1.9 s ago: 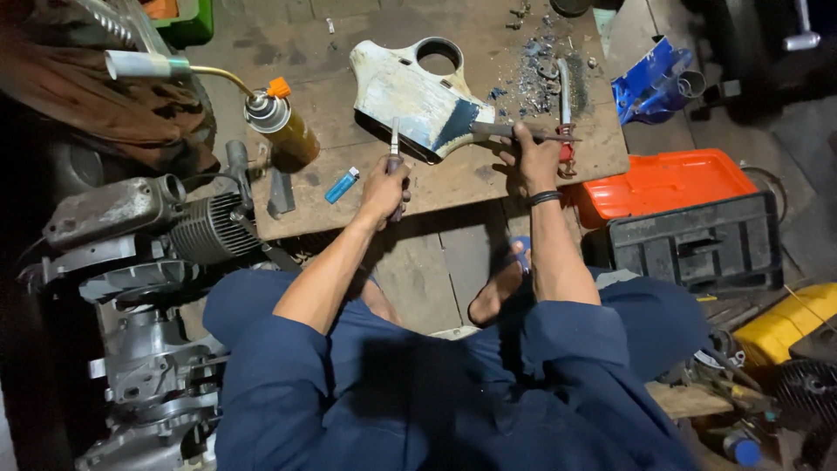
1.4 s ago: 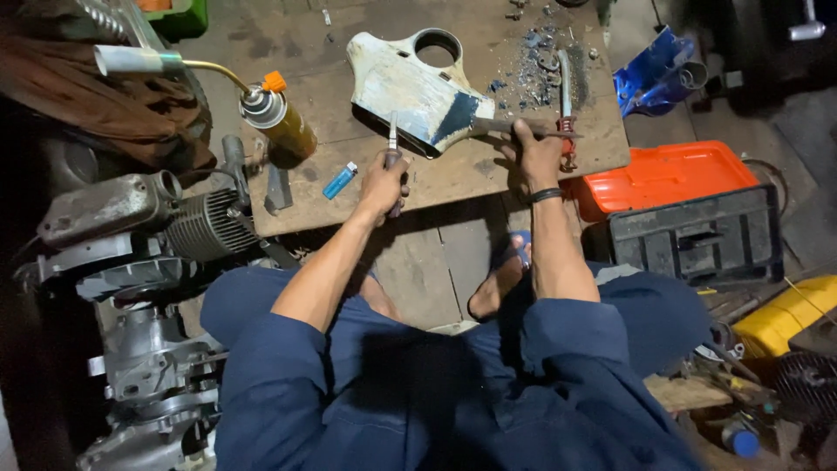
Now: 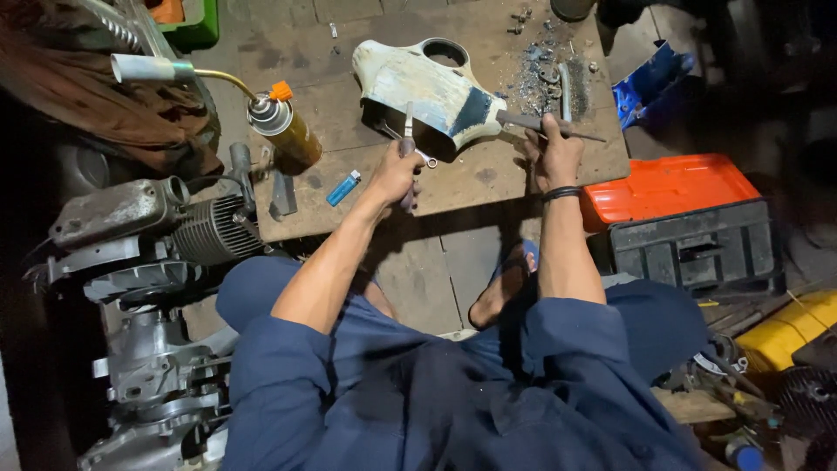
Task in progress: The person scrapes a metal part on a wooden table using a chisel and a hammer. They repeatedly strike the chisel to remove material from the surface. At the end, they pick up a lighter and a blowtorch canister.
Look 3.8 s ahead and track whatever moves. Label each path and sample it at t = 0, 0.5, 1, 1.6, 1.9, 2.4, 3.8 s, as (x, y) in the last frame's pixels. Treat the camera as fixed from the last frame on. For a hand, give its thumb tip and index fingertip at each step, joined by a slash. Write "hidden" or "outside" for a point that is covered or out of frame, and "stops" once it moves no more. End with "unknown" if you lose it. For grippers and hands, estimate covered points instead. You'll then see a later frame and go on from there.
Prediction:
pliers with purple-grey handles: (408, 149) (397, 151) (402, 133) (407, 131) (403, 131) (406, 129) (409, 128)
flat metal file: (549, 127) (530, 127) (554, 107) (536, 106) (553, 105) (552, 106) (531, 108)
left hand: (425, 166)/(416, 160) (414, 165)/(407, 154) (418, 138)/(413, 135) (423, 139)/(418, 134) stops
right hand: (544, 117)/(546, 121) (519, 118)/(526, 117) (545, 96)/(552, 98) (527, 96)/(530, 100) (545, 94)/(551, 99) (546, 93)/(551, 98) (525, 98)/(532, 101)

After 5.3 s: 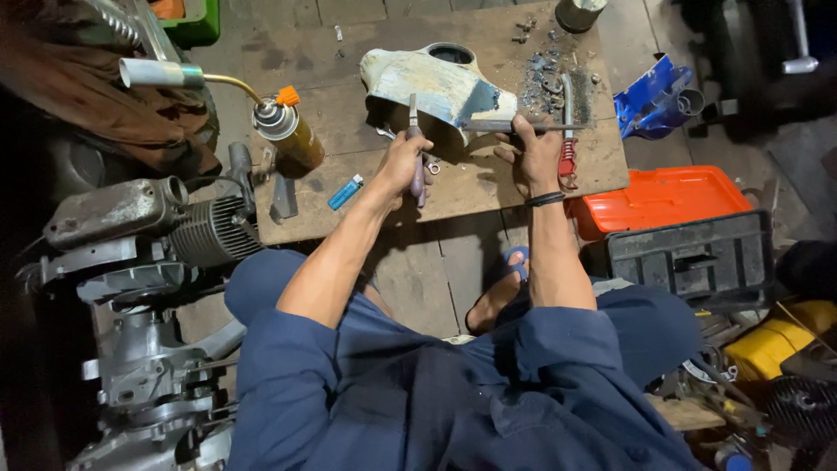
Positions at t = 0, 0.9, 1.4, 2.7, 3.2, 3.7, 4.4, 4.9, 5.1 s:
right hand: (516, 115)/(526, 118) (523, 113)/(531, 117) (533, 112)/(540, 116) (518, 112)/(525, 114) (518, 110)/(527, 113) (519, 103)/(526, 108) (525, 103)/(531, 106) (521, 106)/(529, 108) (515, 103)/(523, 105)

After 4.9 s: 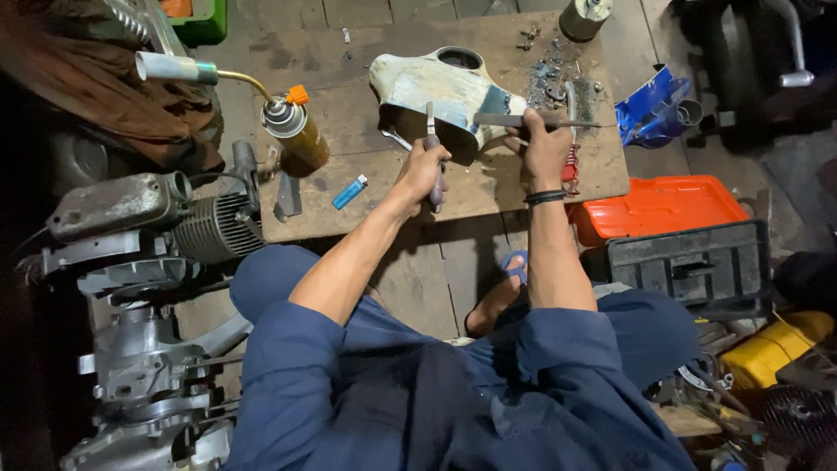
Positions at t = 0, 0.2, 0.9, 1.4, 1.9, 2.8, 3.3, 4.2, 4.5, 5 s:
pliers with purple-grey handles: (433, 147) (431, 145) (430, 147) (427, 150) (426, 150) (425, 144) (418, 149) (417, 154) stops
flat metal file: (536, 122) (531, 119) (532, 111) (529, 97) (513, 103) (566, 136) (546, 127) (545, 117) (550, 114) (555, 113)
left hand: (446, 155)/(437, 149) (445, 156)/(436, 149) (445, 159)/(436, 152) (438, 158)/(434, 155) (437, 158)/(432, 157) (440, 153)/(432, 147) (436, 160)/(430, 154) (432, 165)/(424, 162) stops
right hand: (527, 111)/(534, 114) (521, 109)/(528, 111) (522, 100)/(526, 101) (522, 88)/(526, 88) (503, 93)/(510, 98) (563, 125)/(568, 130) (539, 116)/(543, 120) (541, 106)/(548, 111) (543, 106)/(547, 111) (549, 106)/(556, 113)

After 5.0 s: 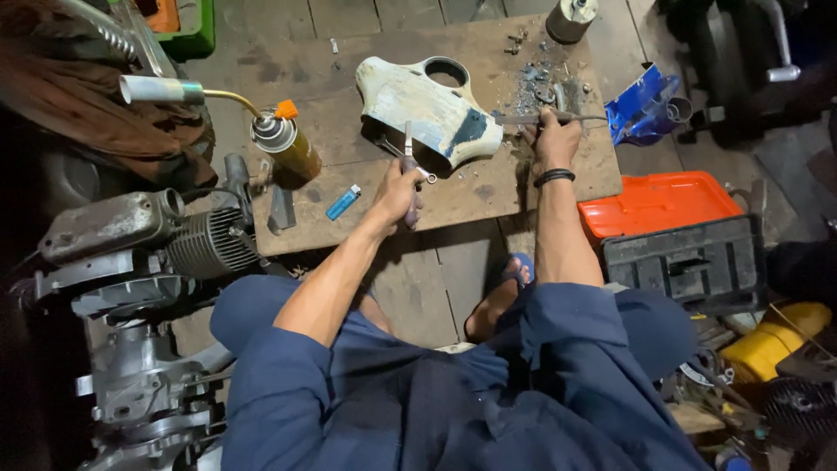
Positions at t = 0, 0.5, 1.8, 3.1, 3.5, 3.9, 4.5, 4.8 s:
pliers with purple-grey handles: (408, 166) (410, 181) stops
flat metal file: (549, 119) (544, 127) (534, 131) (536, 130) (522, 129) (520, 127) (518, 122) (519, 120)
left hand: (426, 182)/(419, 177) (421, 193)/(416, 182) stops
right hand: (543, 112)/(550, 118) (536, 117)/(545, 123) (526, 120)/(533, 125) (525, 120)/(530, 127) (513, 121)/(514, 127) (512, 117)/(518, 122) stops

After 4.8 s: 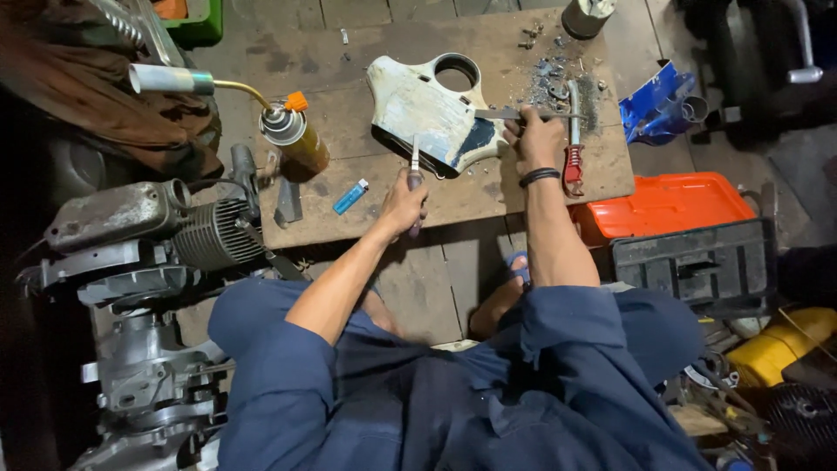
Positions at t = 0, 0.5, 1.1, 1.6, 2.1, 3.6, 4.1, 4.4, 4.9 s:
pliers with purple-grey handles: (415, 178) (415, 178) (417, 178) (418, 178) (417, 179) (418, 160) stops
flat metal file: (530, 115) (532, 113) (550, 139) (554, 129) (545, 139) (526, 134) (523, 129) (521, 131) (518, 134)
left hand: (427, 192)/(424, 180) (427, 194)/(424, 181) (431, 192)/(424, 176) (432, 193)/(428, 180) (431, 194)/(426, 178) (434, 173)/(428, 162) (431, 162)/(426, 155) stops
right hand: (521, 106)/(530, 111) (522, 104)/(530, 110) (536, 130)/(543, 132) (528, 117)/(533, 124) (530, 131)/(538, 132) (521, 126)/(526, 126) (519, 121)/(520, 123) (518, 122)/(518, 122) (500, 126)/(504, 131)

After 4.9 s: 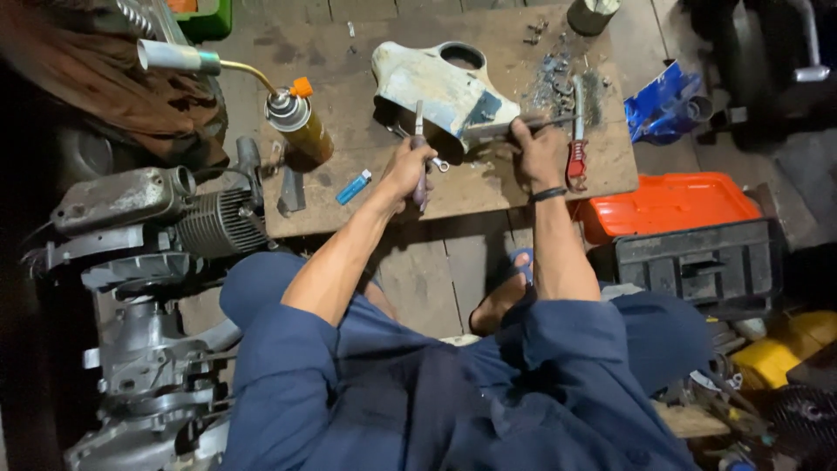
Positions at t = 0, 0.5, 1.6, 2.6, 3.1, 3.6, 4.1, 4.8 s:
pliers with purple-grey handles: (418, 145) (417, 143) (407, 155) (408, 156) (411, 155) (412, 154) (411, 154) (399, 148)
flat metal file: (521, 126) (521, 121) (532, 140) (530, 137) (533, 126) (529, 125) (541, 113) (566, 95)
left hand: (435, 152)/(429, 147) (435, 152)/(428, 147) (426, 171)/(414, 156) (422, 169)/(414, 158) (424, 168)/(417, 160) (422, 166)/(415, 155) (424, 165)/(418, 159) (415, 144)/(414, 142)
right hand: (503, 118)/(507, 123) (522, 110)/(525, 112) (531, 129)/(528, 134) (520, 129)/(524, 131) (529, 118)/(527, 122) (524, 116)/(524, 121) (539, 105)/(543, 105) (556, 110)/(562, 91)

